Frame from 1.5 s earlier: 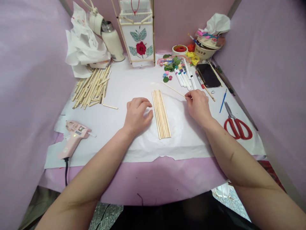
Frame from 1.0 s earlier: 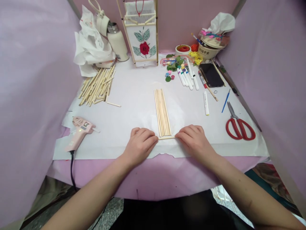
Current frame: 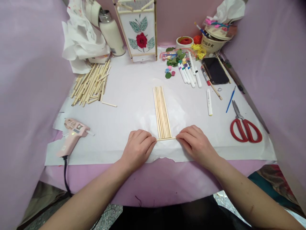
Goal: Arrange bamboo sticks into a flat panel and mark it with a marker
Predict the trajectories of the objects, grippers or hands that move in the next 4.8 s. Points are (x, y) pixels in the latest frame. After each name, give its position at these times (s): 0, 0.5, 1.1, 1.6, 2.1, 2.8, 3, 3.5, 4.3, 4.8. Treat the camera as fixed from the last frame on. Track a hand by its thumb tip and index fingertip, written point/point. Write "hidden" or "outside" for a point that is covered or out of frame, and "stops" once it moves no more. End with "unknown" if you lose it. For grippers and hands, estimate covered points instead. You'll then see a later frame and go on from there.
single long bamboo stick: (166, 139) (166, 138) (165, 131) (171, 105) (168, 110) (168, 109) (168, 109) (168, 108) (159, 99) (159, 103)
left hand: (154, 141)/(154, 142) (154, 141)/(154, 141) (134, 127)/(134, 117) (150, 116)/(153, 106) (151, 116)/(155, 108) (152, 116)/(156, 109) (152, 116)/(155, 108) (151, 116)/(155, 108) (152, 102)/(155, 98) (151, 103)/(153, 104)
right hand: (180, 138)/(177, 140) (181, 137)/(178, 139) (192, 132)/(188, 137) (175, 111)/(171, 104) (173, 113)/(165, 110) (172, 113)/(165, 109) (172, 113)/(165, 108) (172, 113)/(165, 112) (170, 97)/(164, 99) (168, 101)/(166, 104)

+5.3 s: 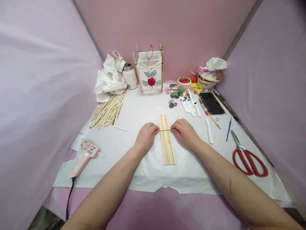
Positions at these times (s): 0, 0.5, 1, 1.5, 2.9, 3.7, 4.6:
left hand: (158, 130)/(160, 131) (158, 130)/(159, 132) (158, 131)/(159, 132) (158, 130)/(158, 134) (163, 132)/(167, 133) stops

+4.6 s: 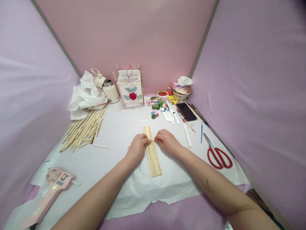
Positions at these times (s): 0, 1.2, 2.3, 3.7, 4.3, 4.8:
single long bamboo stick: (151, 142) (150, 142) (151, 143) (151, 142) (152, 141) (161, 180)
slim white marker: (169, 107) (168, 107) (186, 139) hidden hidden (222, 204)
left hand: (148, 142)/(152, 145) (149, 142)/(152, 146) (149, 142)/(153, 144) (149, 142)/(153, 142) (149, 142)/(153, 141) (156, 180)/(161, 177)
right hand: (156, 140)/(155, 143) (170, 107)/(172, 104) (184, 136)/(183, 131) outside outside (204, 212)/(215, 211)

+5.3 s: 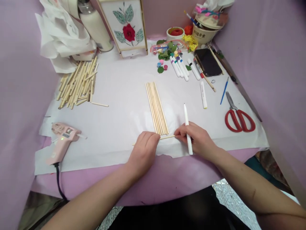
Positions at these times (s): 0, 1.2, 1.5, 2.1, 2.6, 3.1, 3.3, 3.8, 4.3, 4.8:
single long bamboo stick: (160, 139) (159, 134) (159, 135) (159, 135) (159, 135) (159, 137) (159, 136) (160, 136) (159, 138) (156, 107)
slim white marker: (188, 129) (186, 126) (187, 126) (186, 126) (186, 126) (186, 127) (186, 126) (186, 126) (189, 128) (176, 95)
left hand: (156, 141)/(160, 142) (153, 139)/(158, 137) (153, 139)/(158, 139) (153, 138)/(158, 139) (152, 138)/(158, 139) (152, 140)/(158, 141) (152, 139)/(158, 140) (155, 137)/(158, 139) (153, 138)/(156, 139) (147, 108)/(150, 109)
right hand: (183, 136)/(183, 141) (178, 133)/(183, 137) (179, 133)/(182, 138) (180, 133)/(182, 137) (180, 133)/(182, 138) (180, 134)/(182, 138) (179, 133)/(182, 138) (179, 132)/(182, 137) (184, 134)/(184, 139) (171, 103)/(173, 106)

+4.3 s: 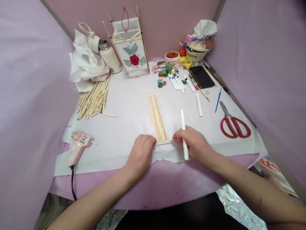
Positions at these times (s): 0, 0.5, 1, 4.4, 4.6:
single long bamboo stick: (158, 142) (156, 116) (158, 116) hidden (152, 117)
slim white marker: (184, 134) (173, 105) (173, 107) (161, 93) (161, 93)
left hand: (153, 142)/(156, 143) (149, 117)/(151, 118) (150, 118)/(157, 116) unknown
right hand: (181, 139)/(180, 143) (169, 113)/(171, 114) (169, 114)/(170, 116) (153, 99)/(155, 101) (152, 99)/(155, 101)

